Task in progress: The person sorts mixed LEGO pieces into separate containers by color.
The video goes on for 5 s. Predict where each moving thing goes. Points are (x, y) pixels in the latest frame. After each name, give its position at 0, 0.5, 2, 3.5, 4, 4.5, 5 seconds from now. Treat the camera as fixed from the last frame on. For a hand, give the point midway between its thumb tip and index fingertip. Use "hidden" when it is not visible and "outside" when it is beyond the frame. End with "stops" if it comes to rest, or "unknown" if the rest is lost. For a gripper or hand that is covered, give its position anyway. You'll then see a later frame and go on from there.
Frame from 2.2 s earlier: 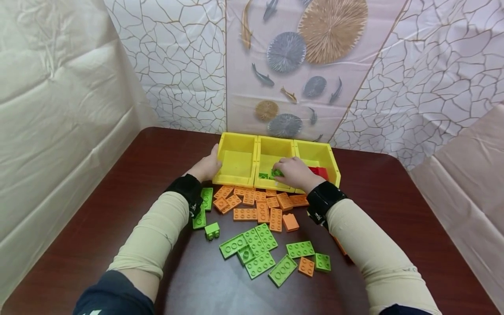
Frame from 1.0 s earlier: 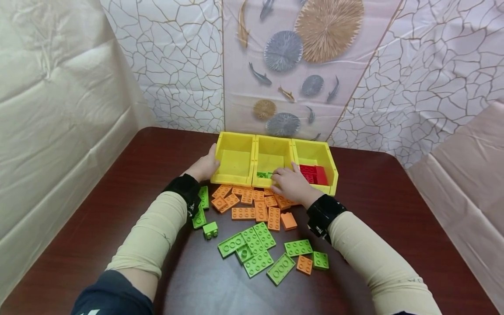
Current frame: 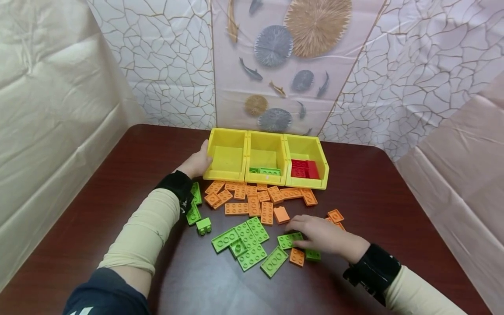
green 2x4 LEGO plate: (290, 240) (290, 239) (270, 169) stops
green 2x2 LEGO brick: (313, 254) (313, 254) (313, 254) (313, 254) (313, 254) (313, 251) (310, 236)
right hand: (292, 237) (292, 240) (275, 171) (279, 188) (298, 226) (309, 248) (308, 235)

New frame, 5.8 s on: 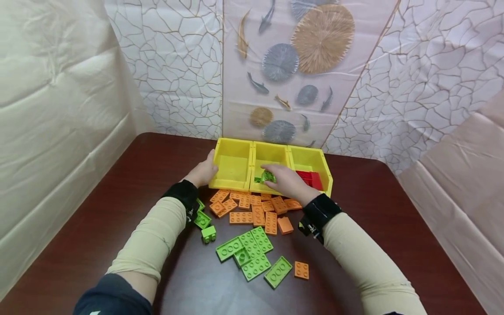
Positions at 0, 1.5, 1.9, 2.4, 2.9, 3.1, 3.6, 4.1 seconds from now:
green 2x4 LEGO plate: (262, 240) (262, 240) (261, 238) (266, 230) (275, 169) (273, 166) (264, 170) (263, 172)
right hand: (267, 176) (261, 229) (261, 241) (269, 233) (276, 171) (274, 166) (267, 167) (266, 169)

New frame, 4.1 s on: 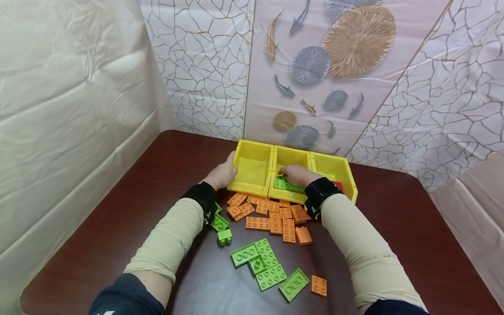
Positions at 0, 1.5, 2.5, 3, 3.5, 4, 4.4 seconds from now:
green 2x4 LEGO plate: (294, 284) (294, 280) (300, 188) (290, 171) (287, 176) stops
right hand: (286, 174) (299, 277) (305, 190) (297, 173) (295, 178) (327, 163) (355, 174)

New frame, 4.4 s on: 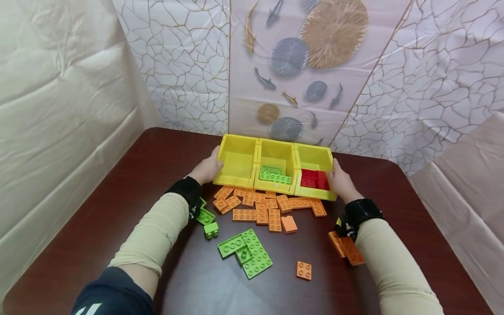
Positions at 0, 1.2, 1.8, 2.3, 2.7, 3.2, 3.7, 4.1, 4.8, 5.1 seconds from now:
green 2x4 LEGO plate: (202, 203) (202, 203) (210, 202) (251, 182) (280, 166) (282, 169) (276, 170) stops
green 2x4 LEGO plate: (206, 217) (206, 217) (206, 217) (206, 217) (206, 217) (206, 217) (206, 217) (206, 217) (204, 202) (206, 204)
left hand: (225, 154) (209, 212) (214, 210) (251, 184) (279, 165) (279, 167) (280, 166) (270, 167) (209, 198) (209, 202)

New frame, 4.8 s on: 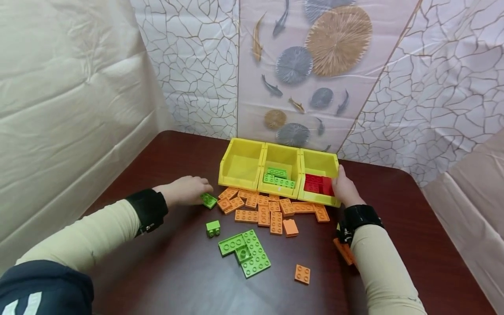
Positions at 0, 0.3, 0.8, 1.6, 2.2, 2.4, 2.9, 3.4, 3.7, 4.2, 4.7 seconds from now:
green 2x4 LEGO plate: (208, 199) (211, 202) (225, 165) (287, 168) (283, 169) (278, 169) stops
green 2x4 LEGO plate: (232, 245) (232, 245) (232, 245) (232, 245) (232, 245) (232, 245) (232, 245) (232, 245) (233, 243) (238, 240) (260, 198)
left hand: (214, 197) (214, 201) (230, 172) (287, 168) (284, 169) (282, 170) (254, 185) (246, 231) (241, 240) (242, 237) (263, 201)

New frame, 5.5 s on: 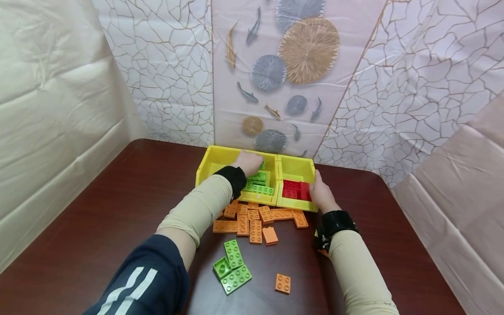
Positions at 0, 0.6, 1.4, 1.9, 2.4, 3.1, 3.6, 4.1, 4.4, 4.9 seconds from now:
green 2x4 LEGO plate: (234, 254) (234, 254) (234, 254) (234, 253) (249, 201) (259, 164) (258, 174) stops
left hand: (263, 165) (261, 167) (243, 233) (239, 247) (250, 202) (260, 162) (260, 163) (258, 180) (245, 222) (227, 261)

